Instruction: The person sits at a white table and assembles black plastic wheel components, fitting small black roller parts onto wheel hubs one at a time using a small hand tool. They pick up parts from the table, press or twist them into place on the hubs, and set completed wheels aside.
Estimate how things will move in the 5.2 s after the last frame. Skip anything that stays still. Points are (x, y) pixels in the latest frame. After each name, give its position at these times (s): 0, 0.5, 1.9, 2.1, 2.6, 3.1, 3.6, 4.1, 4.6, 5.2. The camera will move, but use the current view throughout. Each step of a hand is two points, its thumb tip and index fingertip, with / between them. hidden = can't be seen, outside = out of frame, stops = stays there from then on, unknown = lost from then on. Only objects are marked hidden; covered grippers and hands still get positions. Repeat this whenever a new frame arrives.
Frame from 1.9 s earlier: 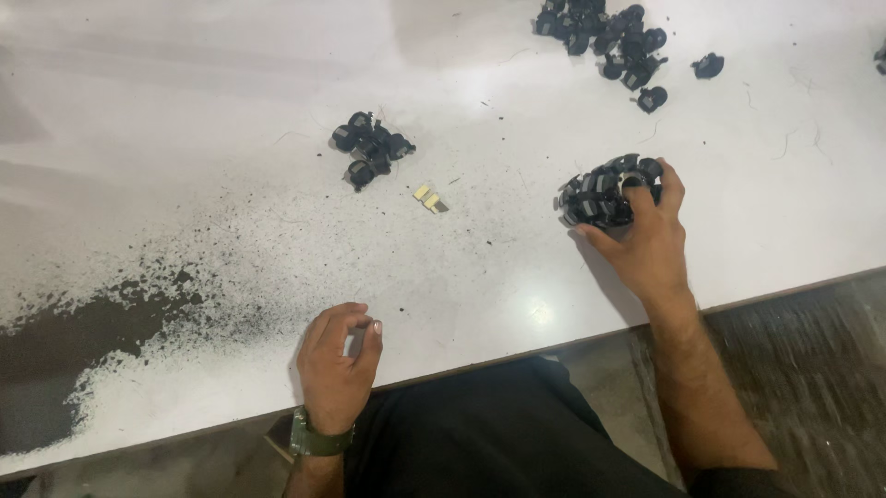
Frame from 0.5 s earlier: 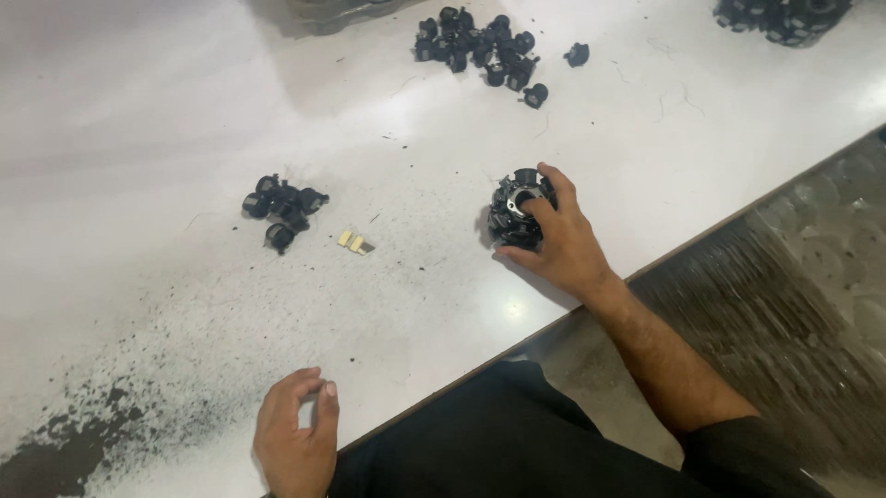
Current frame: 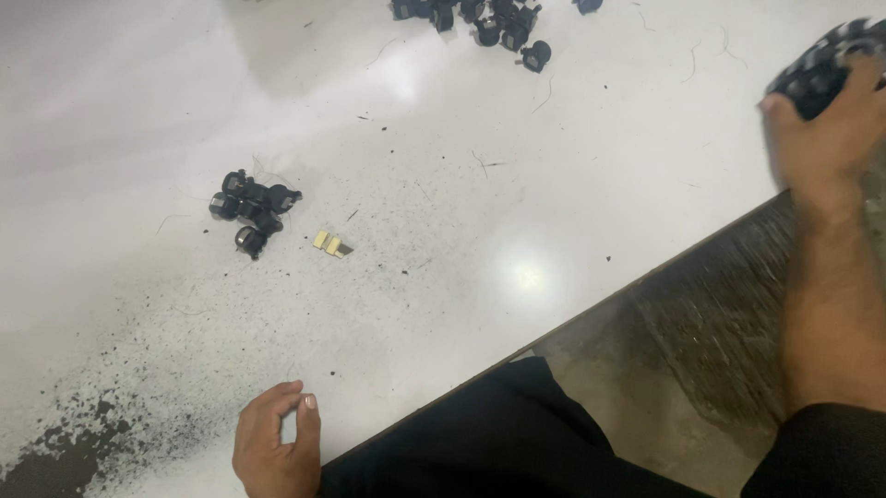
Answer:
small blade with yellow taped handle: (332, 245) (332, 245) (330, 258) (273, 297) outside (329, 400) (338, 378) (383, 346) (397, 331) (399, 335)
small black roller part: hidden (48, 417) (48, 417) (48, 417) (48, 417) (48, 417) (41, 420) (310, 373) (344, 387) (320, 408)
left hand: (307, 400)/(302, 401) (312, 404)/(306, 407) (323, 265)/(316, 245) (279, 300)/(266, 295) outside (339, 414)/(330, 397) (55, 390)/(22, 399) (292, 368)/(302, 362) (322, 374)/(322, 358) outside/(405, 458)

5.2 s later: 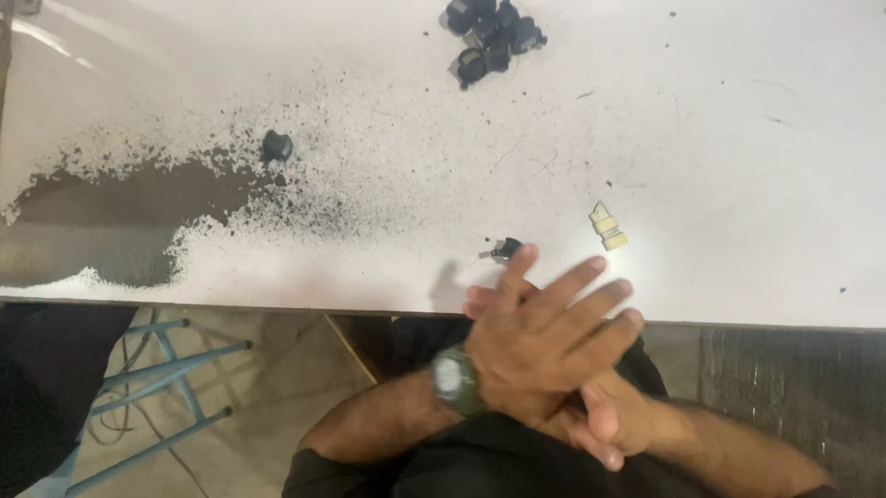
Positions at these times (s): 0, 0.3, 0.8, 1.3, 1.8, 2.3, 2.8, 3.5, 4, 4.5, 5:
small blade with yellow taped handle: (608, 227) (608, 227) (608, 227) (608, 227) (608, 227) (608, 227) (608, 227) (588, 242) (584, 236) (540, 215) (584, 260)
small black roller part: (507, 249) (507, 249) (507, 249) (507, 249) (507, 249) (507, 249) (507, 249) (517, 250) (516, 250) (514, 251) (530, 262)
left hand: (599, 436)/(582, 339) (647, 407)/(622, 384) (596, 417)/(603, 414) (704, 481)/(717, 337) (628, 396)/(642, 339) (559, 266)/(570, 296) (495, 266)/(502, 286) (509, 270)/(511, 244) (504, 268)/(506, 257) (506, 274)/(503, 260) (521, 285)/(516, 272)
right hand: (617, 394)/(536, 285) (606, 355)/(562, 283) (577, 403)/(570, 343) (737, 316)/(683, 310) (837, 311)/(719, 312) (660, 308)/(555, 294) (661, 285)/(632, 278) (587, 254)/(603, 238) (592, 256)/(597, 234) (531, 278)/(535, 233) (563, 286)/(573, 273)

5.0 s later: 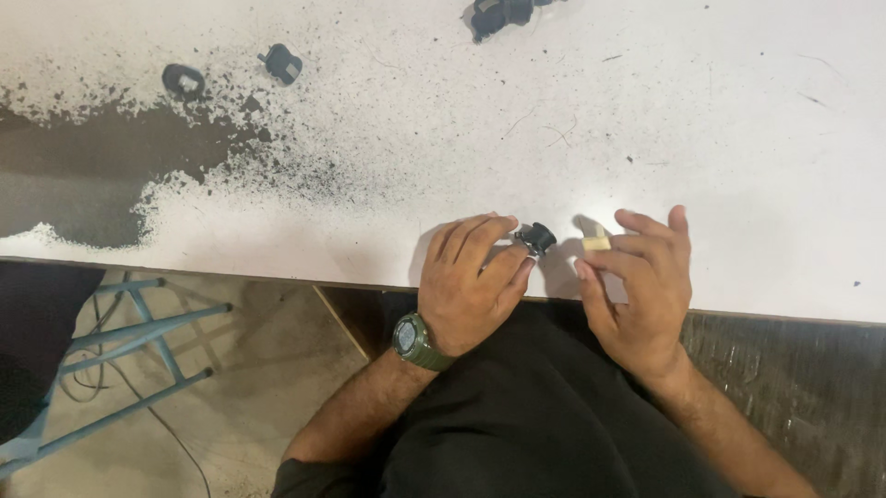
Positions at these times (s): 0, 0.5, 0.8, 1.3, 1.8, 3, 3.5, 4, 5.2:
small blade with yellow taped handle: (595, 241) (561, 274) (560, 276) (558, 278) (555, 279) (567, 218) (557, 229) (576, 224) (812, 173)
small black roller part: (537, 239) (537, 240) (537, 240) (538, 241) (536, 240) (540, 243) (538, 255) (538, 253) (766, 57)
left hand: (525, 264)/(521, 250) (521, 263)/(520, 250) (521, 263)/(521, 257) (522, 258)/(522, 249) (519, 258)/(521, 248) (510, 255)/(512, 242) (524, 258)/(523, 248) (510, 263)/(505, 258) (439, 254)/(438, 254)
right hand: (568, 267)/(581, 253) (550, 272)/(557, 260) (546, 272)/(554, 259) (544, 275)/(553, 263) (548, 274)/(556, 273) (542, 263)/(553, 232) (538, 277)/(545, 246) (545, 274)/(558, 242) (774, 188)/(795, 178)

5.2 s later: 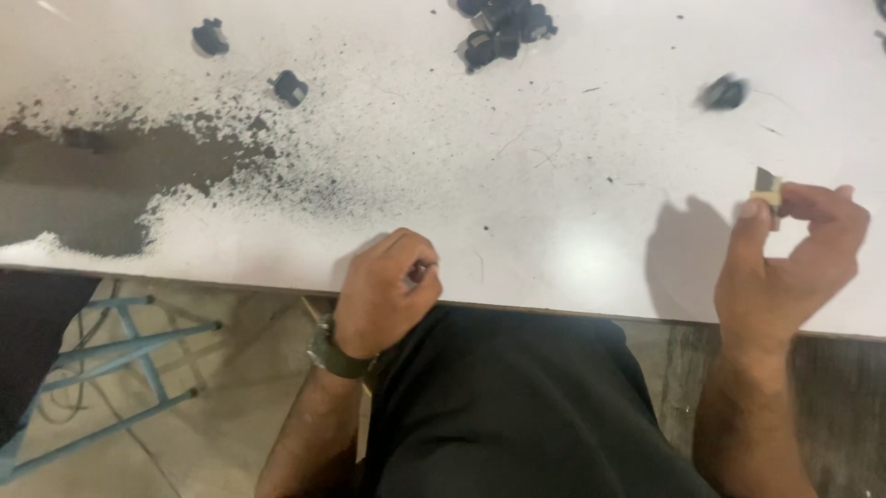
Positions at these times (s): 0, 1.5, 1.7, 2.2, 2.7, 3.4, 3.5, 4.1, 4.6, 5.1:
small blade with yellow taped handle: (767, 195) (560, 240) (560, 240) (571, 252) (558, 309) (554, 310) (554, 310) (540, 295) (565, 292) (555, 252)
small black roller part: (289, 89) (537, 263) (547, 267) (539, 269) (539, 268) (538, 269) stops
left hand: (430, 266)/(429, 267) (509, 294)/(508, 261) (513, 288)/(526, 260) (516, 288)/(516, 276) (519, 289)/(520, 279) (519, 286)/(518, 278) (518, 286)/(516, 279) (517, 288)/(519, 279) (500, 279)/(500, 265) (508, 279)/(508, 272)
right hand: (736, 209)/(753, 200) (542, 288)/(551, 251) (540, 288)/(550, 252) (545, 291)/(559, 269) (542, 301)/(548, 290) (540, 303)/(547, 293) (541, 303)/(547, 295) (542, 298)/(544, 301) (554, 302)/(546, 293) (530, 295)/(544, 267)

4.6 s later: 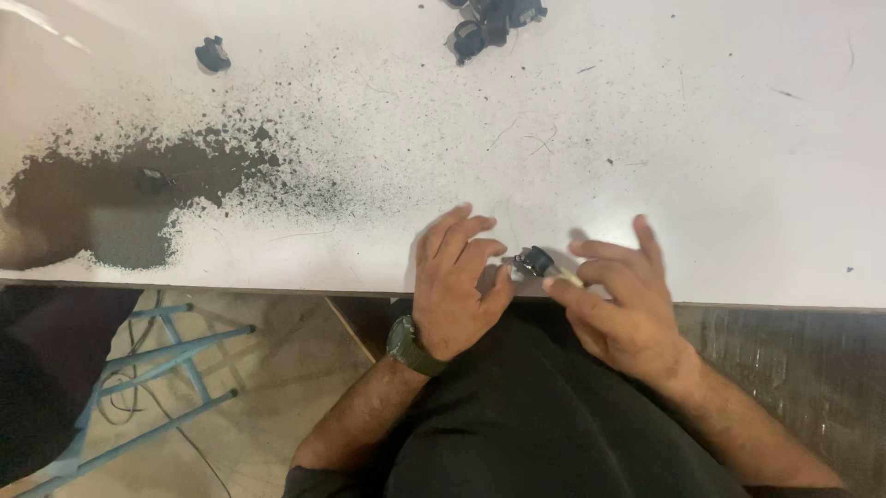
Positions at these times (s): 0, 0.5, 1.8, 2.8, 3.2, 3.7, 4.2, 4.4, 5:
small blade with yellow taped handle: (569, 278) (559, 238) (560, 294) (550, 282) (730, 177) (525, 282) (562, 236) (574, 220) (564, 227)
small black roller part: (534, 261) (534, 262) (538, 264) (538, 262) outside hidden hidden hidden hidden
small black roller part: (151, 181) (151, 181) (151, 181) (151, 181) (151, 181) (146, 184) (394, 182) (486, 225) (536, 250)
left hand: (502, 269)/(501, 255) (510, 268)/(509, 261) (516, 279)/(510, 272) (520, 281)/(516, 275) (436, 301)/(429, 298) (148, 171)/(105, 180) (409, 196)/(387, 154) (495, 238)/(486, 208) (517, 264)/(526, 243)
right hand: (559, 289)/(549, 281) (536, 283)/(548, 254) (550, 294)/(559, 279) (549, 286)/(548, 280) (717, 188)/(737, 176) (524, 295)/(519, 266) (576, 255)/(562, 251) (580, 244)/(561, 229) (543, 275)/(553, 243)

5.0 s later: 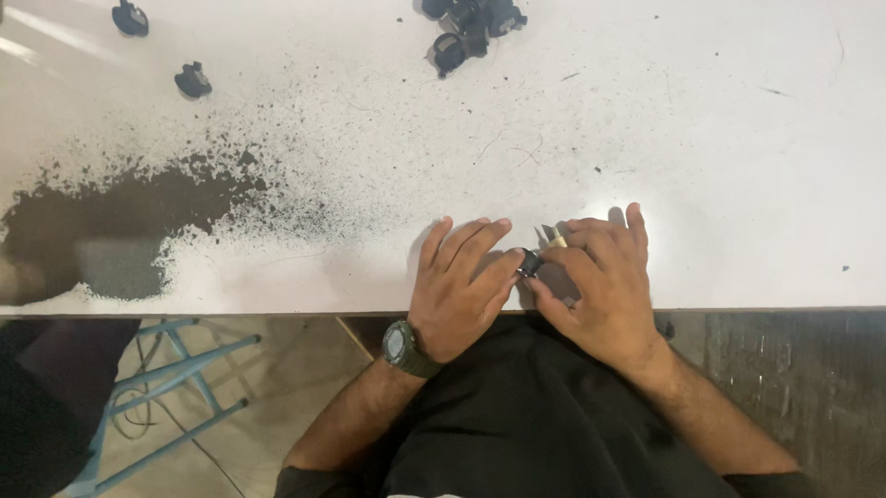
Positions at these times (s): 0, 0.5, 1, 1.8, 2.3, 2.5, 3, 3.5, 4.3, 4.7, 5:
small blade with yellow taped handle: (555, 238) (569, 243) (562, 299) (556, 303) (549, 298) (553, 297) (557, 282) (555, 245) (556, 258) (555, 257) (550, 264)
small black roller part: (529, 263) (535, 264) (534, 264) (535, 265) (530, 262) (531, 264) (529, 263) (530, 272) (532, 280) (532, 281) (534, 288)
left hand: (511, 277)/(518, 257) (525, 298)/(513, 272) (523, 286)/(522, 274) (526, 283)/(524, 279) (520, 284)/(519, 276) (518, 285)/(521, 275) (512, 283)/(511, 265) (507, 280)/(506, 268) (505, 290)/(504, 284) (513, 291)/(514, 284) (519, 273)/(518, 264)
right hand: (537, 286)/(545, 255) (543, 292)/(559, 258) (554, 300)/(561, 287) (547, 300)/(552, 290) (551, 304)/(553, 300) (552, 297)/(553, 296) (555, 293)/(547, 286) (542, 290)/(545, 261) (536, 299)/(547, 274) (536, 302)/(545, 276) (532, 307)/(543, 282)

